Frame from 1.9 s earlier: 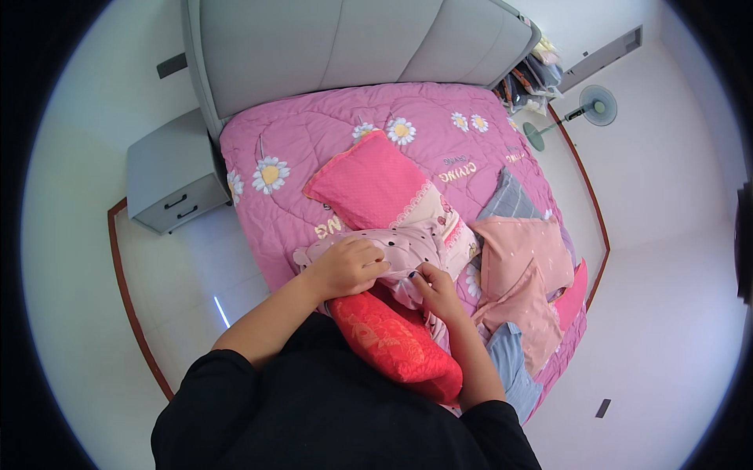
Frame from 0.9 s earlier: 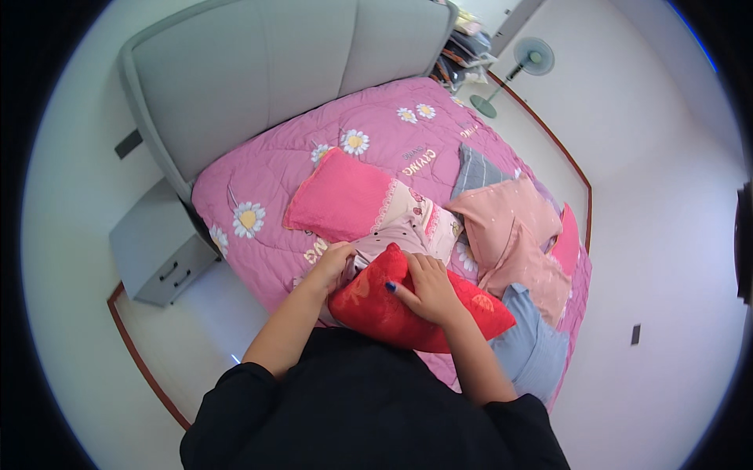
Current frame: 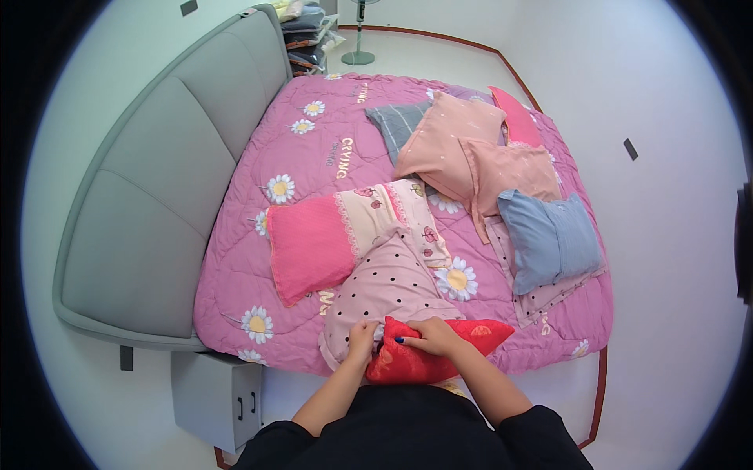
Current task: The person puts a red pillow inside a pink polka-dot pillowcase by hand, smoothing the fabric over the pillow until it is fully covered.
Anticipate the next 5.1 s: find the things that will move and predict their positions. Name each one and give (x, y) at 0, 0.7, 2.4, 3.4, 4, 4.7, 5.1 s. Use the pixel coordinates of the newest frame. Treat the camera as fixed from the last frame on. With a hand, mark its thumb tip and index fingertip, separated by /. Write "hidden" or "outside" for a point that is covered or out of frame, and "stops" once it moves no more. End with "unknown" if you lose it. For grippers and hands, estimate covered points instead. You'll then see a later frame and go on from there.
red pillow: (429, 355) (451, 351) (427, 346) (423, 342) (435, 344) (441, 340) (439, 335)
pink polka-dot pillowcase: (385, 294) (396, 296) (382, 309) (378, 307) (382, 305) (391, 299) (395, 295)
left hand: (377, 322)/(378, 327) (425, 332)/(419, 335) unknown
right hand: (404, 339)/(411, 330) (424, 331)/(428, 326) (413, 329)/(419, 318) (413, 320)/(418, 309) (429, 331)/(429, 314) (430, 339)/(415, 332) (430, 342)/(418, 334)

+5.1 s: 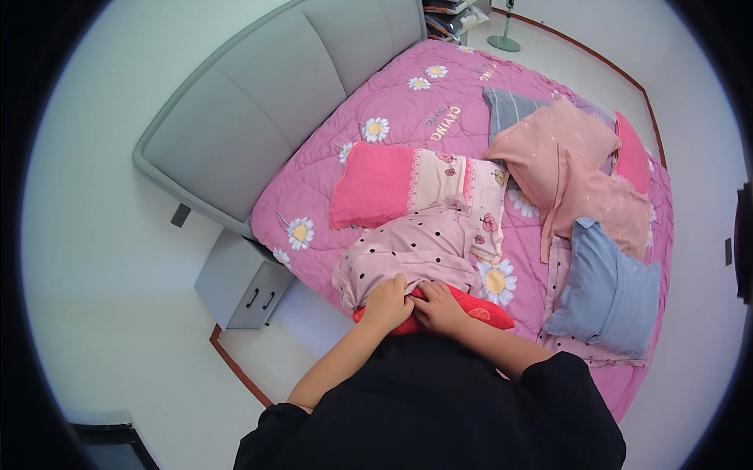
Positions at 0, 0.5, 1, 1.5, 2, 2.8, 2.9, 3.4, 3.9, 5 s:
red pillow: (429, 313) (439, 309) (437, 314) (431, 311) (437, 306) (444, 304) (444, 305) (440, 300) (435, 322) (460, 315)
pink polka-dot pillowcase: (408, 251) (413, 252) (411, 251) (416, 251) (421, 247) (467, 229) (468, 229) (485, 233) (473, 252) (477, 249)
left hand: (406, 295)/(401, 287) (405, 291)/(398, 283) (416, 305)/(411, 297) (392, 298)/(387, 294) (390, 288)/(387, 281) (395, 272)/(392, 271) (394, 277)/(391, 276) (381, 287)/(383, 284) (404, 284)/(409, 278) (423, 260)/(424, 259)
right hand: (418, 315)/(411, 301) (412, 323)/(404, 305) (422, 309)/(418, 302) (484, 305)/(494, 293) (487, 302)/(490, 288) (452, 308)/(463, 277) (445, 307)/(457, 275) (431, 279)/(430, 258) (432, 348)/(414, 303) (509, 277)/(518, 262)

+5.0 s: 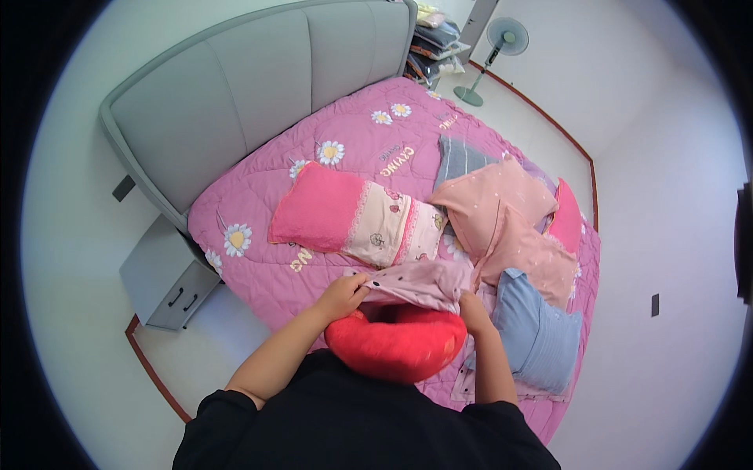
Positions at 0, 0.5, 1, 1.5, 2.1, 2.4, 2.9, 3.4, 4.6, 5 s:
red pillow: (395, 343) (394, 346) (399, 341) (393, 349) (383, 330) (388, 323) (385, 299) (377, 295) (356, 308) (338, 319)
pink polka-dot pillowcase: (418, 284) (418, 297) (423, 298) (444, 293) (395, 273) (392, 267) (391, 254) (383, 250) (394, 256) (391, 268)
left hand: (367, 288)/(368, 287) (364, 289)/(362, 290) (365, 293)/(361, 294) (360, 296)/(358, 297) (347, 302)/(343, 305) (371, 304)/(362, 301) (366, 296)/(345, 284) (353, 295)/(334, 292) (338, 301)/(330, 301) (309, 300)/(306, 297)
right hand: (443, 313)/(452, 301) (447, 329)/(462, 319) (446, 335)/(457, 297) (396, 367)/(401, 325) (397, 310)/(403, 301) (405, 294)/(412, 287) (376, 336)/(370, 319) (368, 326)/(355, 313) (371, 293)/(368, 266) (352, 318)/(344, 295)

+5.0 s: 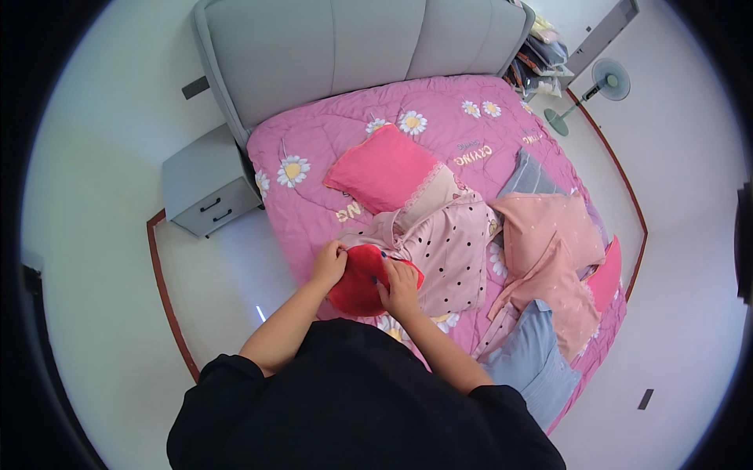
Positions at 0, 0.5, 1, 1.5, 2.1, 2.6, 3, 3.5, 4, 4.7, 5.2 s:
red pillow: (366, 281) (363, 293) (368, 291) (360, 290) (364, 288) (360, 285) (351, 276) (350, 272) (350, 275) (358, 296) (360, 264)
pink polka-dot pillowcase: (435, 251) (433, 253) (438, 256) (428, 258) (433, 258) (428, 252) (427, 251) (427, 249) (424, 249) (411, 255) (414, 271)
left hand: (344, 252)/(342, 248) (345, 263)/(343, 263) (343, 257)/(337, 259) (333, 252)/(322, 261) (341, 278)/(333, 271) (332, 276)/(329, 265) (327, 264)/(320, 256) (329, 274)/(321, 267) (331, 277)/(323, 271) (346, 297)/(333, 289) (335, 243)/(325, 237)
right hand: (380, 285)/(383, 259) (366, 302)/(364, 281) (365, 302)/(360, 282) (341, 295)/(341, 282) (344, 288)/(343, 273) (347, 285)/(343, 271) (348, 302)/(337, 287) (337, 288)/(332, 271) (341, 289)/(335, 275) (400, 261)/(387, 225) (430, 279)/(443, 265)

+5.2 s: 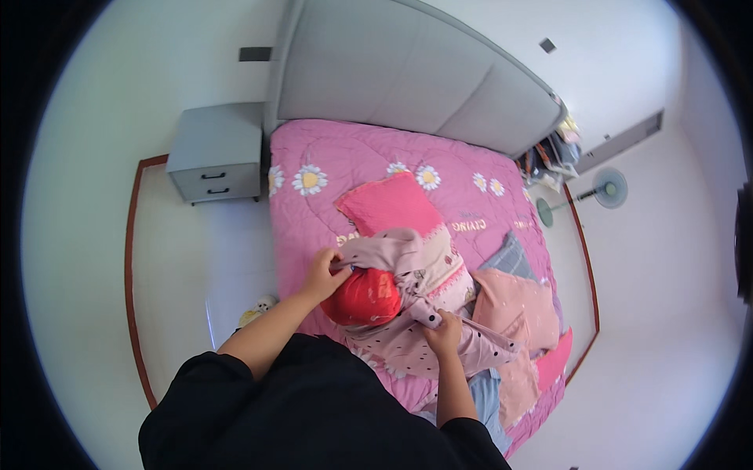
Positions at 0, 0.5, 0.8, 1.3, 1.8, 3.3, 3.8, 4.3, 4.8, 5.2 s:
red pillow: (362, 296) (411, 300) (419, 328) (418, 345) (395, 349) (365, 349) (368, 345) (357, 341) (361, 336) (354, 336)
pink polka-dot pillowcase: (409, 317) (373, 336) (404, 312) (423, 312) (412, 313) (388, 311) (383, 309) (381, 309) (379, 303) (376, 304)
left hand: (347, 269)/(339, 260) (348, 240)/(357, 251) (373, 298)/(380, 282) (377, 338)/(387, 314) (358, 325)/(353, 296) (378, 344)/(395, 322) (374, 325)/(381, 322) (378, 328)/(384, 325) (366, 318)/(366, 309) (367, 332)/(368, 316)
right hand: (419, 327)/(433, 318) (426, 371)/(444, 360) (445, 392)/(453, 385) (430, 331)/(443, 316) (398, 328)/(405, 325) (387, 337)/(390, 338) (397, 340)/(405, 329) (389, 337)/(391, 334) (401, 334)/(410, 327) (387, 334)/(391, 329)

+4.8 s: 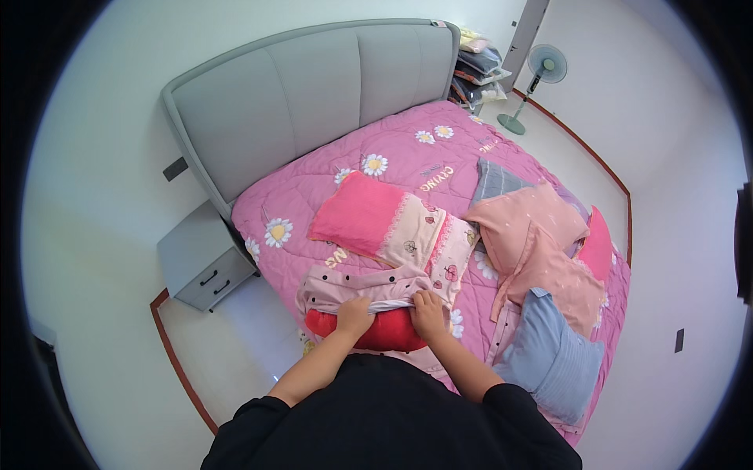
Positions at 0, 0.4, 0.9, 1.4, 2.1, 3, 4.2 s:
red pillow: (376, 330) (370, 334) (368, 324) (360, 321) (348, 313) (299, 310) (344, 311)
pink polka-dot pillowcase: (374, 294) (371, 296) (371, 294) (371, 290) (367, 306) (345, 315) (390, 268)
left hand: (372, 312)/(368, 305) (381, 324)/(373, 310) (369, 310)/(360, 309) (388, 319)/(376, 298) (350, 303)/(339, 299) (277, 303)/(266, 300) (335, 310)/(324, 307)
right hand: (411, 308)/(413, 297) (396, 315)/(398, 309) (399, 304)/(407, 289) (400, 296)/(403, 289) (377, 313)/(389, 281) (367, 308)/(369, 293) (365, 302)/(368, 294)

